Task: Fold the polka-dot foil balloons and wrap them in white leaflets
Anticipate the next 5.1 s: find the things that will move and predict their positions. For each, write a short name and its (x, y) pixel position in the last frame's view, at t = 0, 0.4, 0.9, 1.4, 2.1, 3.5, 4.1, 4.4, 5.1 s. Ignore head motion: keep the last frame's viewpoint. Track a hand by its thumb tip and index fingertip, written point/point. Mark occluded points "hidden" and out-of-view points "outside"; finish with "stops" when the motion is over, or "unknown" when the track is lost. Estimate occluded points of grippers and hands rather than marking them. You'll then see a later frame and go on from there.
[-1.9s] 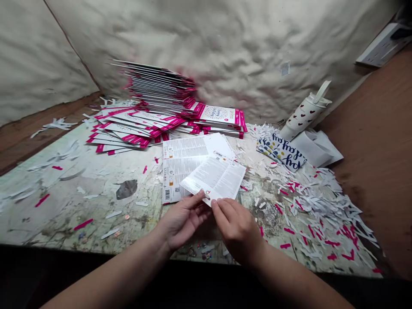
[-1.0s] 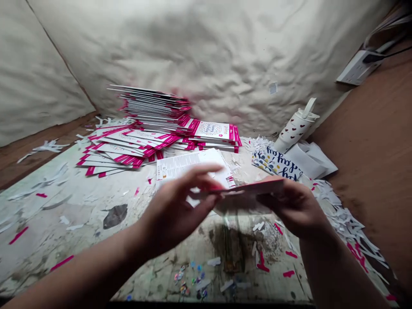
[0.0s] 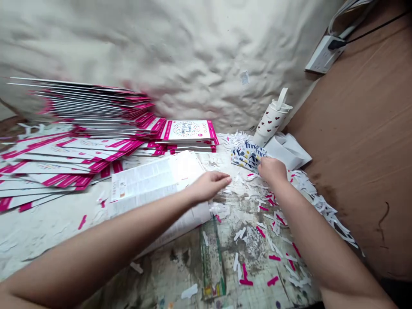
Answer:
white leaflet sleeve with pink-edged front: (161, 196) (161, 196) (155, 247) outside outside outside (178, 261) outside (175, 245)
polka-dot foil balloon with blue lettering: (251, 154) (234, 257) (229, 223) (228, 260) hidden hidden hidden hidden hidden
left hand: (233, 174)/(231, 175) (214, 253)/(228, 244) unknown
right hand: (257, 168)/(256, 169) (250, 244)/(241, 216) (236, 216)/(237, 213) (228, 249)/(230, 245) (211, 253)/(204, 246) (201, 255)/(198, 262) (210, 275)/(198, 234) (229, 281)/(206, 273) (201, 271)/(203, 267)

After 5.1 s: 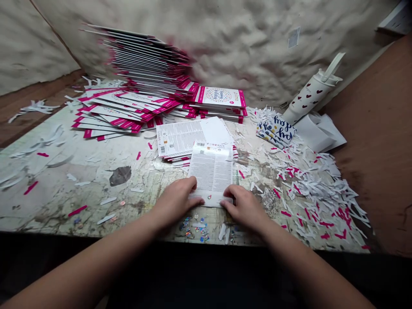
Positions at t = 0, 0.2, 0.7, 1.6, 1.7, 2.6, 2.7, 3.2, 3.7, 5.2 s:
white leaflet sleeve with pink-edged front: (212, 174) (212, 173) (210, 167) (214, 170) (212, 172) (256, 137) (268, 118) (224, 93) (219, 96) (219, 96)
white leaflet sleeve with pink-edged front: (190, 136) (190, 136) (190, 136) (190, 136) (190, 136) (190, 136) (190, 136) (190, 136) (190, 136) (202, 197)
polka-dot foil balloon with blue lettering: (276, 130) (276, 130) (276, 130) (276, 130) (276, 130) (276, 130) (276, 130) (276, 125) (265, 155) (262, 184)
left hand: (203, 199)/(195, 194) (197, 193)/(195, 187) (201, 185)/(198, 187) (197, 183)/(197, 180) (196, 181)/(197, 177) (229, 150)/(236, 138) (229, 127)/(239, 117) (228, 110)/(233, 92) (258, 145)/(255, 151) (227, 199)/(230, 195)
right hand: (224, 203)/(226, 201) (220, 205)/(212, 195) (214, 203)/(206, 192) (212, 206)/(208, 197) (209, 206)/(208, 191) (291, 138)/(283, 135) (291, 136)/(286, 133) (282, 136)/(281, 137) (265, 161)/(271, 141) (269, 175)/(270, 174)

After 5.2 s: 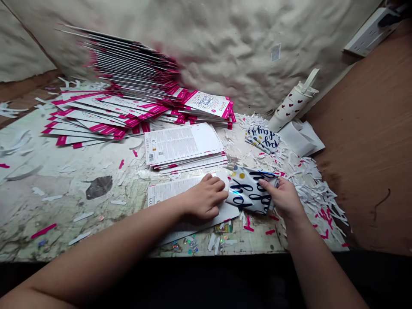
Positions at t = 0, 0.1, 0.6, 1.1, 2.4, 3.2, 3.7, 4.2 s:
white leaflet sleeve with pink-edged front: (190, 209) (190, 209) (190, 211) (198, 224) (226, 171) (223, 219) (220, 202) (218, 209)
polka-dot foil balloon with blue lettering: (251, 191) (247, 191) (240, 192) hidden hidden hidden hidden hidden
left hand: (216, 208)/(220, 203) (218, 207)/(222, 202) (220, 207)/(220, 204) (221, 206)/(223, 201) (214, 180)/(210, 151) (211, 196)/(207, 210) (208, 194)/(208, 201) (181, 220)/(199, 209)
right hand: (257, 181)/(258, 180) (255, 182)/(257, 180) (242, 177)/(246, 176) (226, 184)/(228, 182) (247, 171)/(246, 155) (217, 189)/(211, 191) (256, 181)/(253, 168) (244, 218)/(233, 201)

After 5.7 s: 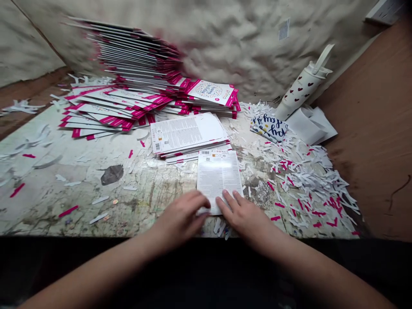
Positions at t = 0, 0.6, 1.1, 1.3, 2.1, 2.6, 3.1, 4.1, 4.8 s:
white leaflet sleeve with pink-edged front: (219, 179) (223, 173) (222, 172) (216, 171) (210, 84) stops
white leaflet sleeve with pink-edged front: (188, 133) (188, 133) (188, 133) (188, 133) (188, 133) (188, 133) (188, 133) (197, 205) (195, 209)
polka-dot foil balloon with blue lettering: (269, 127) (269, 127) (269, 127) (269, 127) (269, 127) (268, 122) (250, 170) (251, 177) (237, 174)
left hand: (207, 212)/(208, 214) (207, 184)/(208, 184) (205, 181)/(205, 190) (202, 176)/(202, 176) (207, 94)/(211, 91) (238, 102)/(234, 91) (237, 156)/(240, 164) (225, 195)/(227, 189) (226, 194)/(227, 191)
right hand: (235, 212)/(221, 199) (217, 203)/(210, 196) (211, 185)/(213, 186) (231, 171)/(236, 177) (296, 137)/(293, 136) (270, 132)/(267, 132) (258, 171)/(251, 155) (259, 176)/(258, 177) (242, 171)/(245, 172)

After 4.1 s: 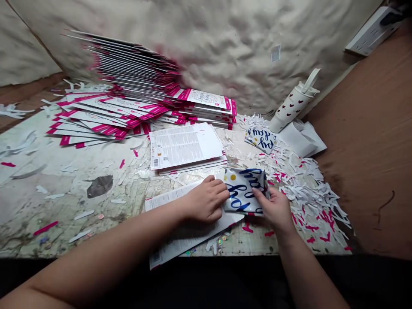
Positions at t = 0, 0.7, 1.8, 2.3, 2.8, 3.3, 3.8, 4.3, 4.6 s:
white leaflet sleeve with pink-edged front: (190, 221) (187, 226) (228, 158) (214, 172) (221, 212) (221, 217) (215, 203) (213, 186) (208, 191)
polka-dot foil balloon with blue lettering: (245, 191) (231, 188) hidden hidden hidden hidden hidden hidden hidden
left hand: (219, 209)/(221, 204) (220, 209)/(221, 206) (205, 172)/(202, 149) (203, 178)/(203, 161) (206, 196)/(200, 207) (206, 198)/(203, 210) (201, 196)/(199, 201) (187, 209)/(199, 199) (193, 238)/(202, 233)
right hand: (253, 190)/(253, 190) (236, 186)/(240, 186) (242, 179)/(238, 168) (244, 168)/(246, 153) (212, 194)/(209, 196) (217, 199)/(214, 203) (257, 173)/(255, 168) (240, 209)/(230, 192) (231, 234)/(218, 226)

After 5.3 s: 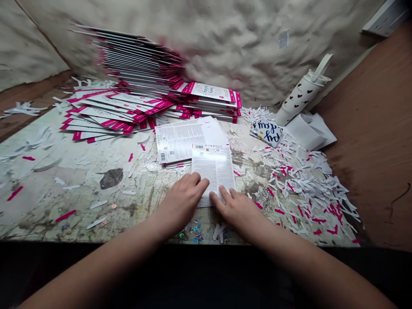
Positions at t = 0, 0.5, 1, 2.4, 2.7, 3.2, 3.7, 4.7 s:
white leaflet sleeve with pink-edged front: (213, 173) (214, 175) (204, 171) (211, 88) (205, 89) stops
white leaflet sleeve with pink-edged front: (188, 139) (188, 139) (188, 139) (188, 139) (188, 139) (188, 139) (198, 163) (201, 209)
polka-dot foil balloon with blue lettering: (267, 131) (267, 131) (267, 131) (267, 131) (261, 129) (248, 200) (259, 169) (281, 188)
left hand: (199, 196)/(205, 194) (199, 191)/(199, 191) (193, 186)/(196, 192) (218, 92)/(218, 89) (247, 128)/(243, 136) (225, 155)/(231, 158) (209, 198)/(208, 174) (226, 194)/(227, 192)
right hand: (226, 205)/(215, 194) (214, 211)/(207, 202) (216, 185)/(218, 190) (271, 141)/(269, 138) (265, 137)/(261, 135) (265, 181)/(254, 172) (270, 167)/(265, 161) (285, 182)/(280, 179)

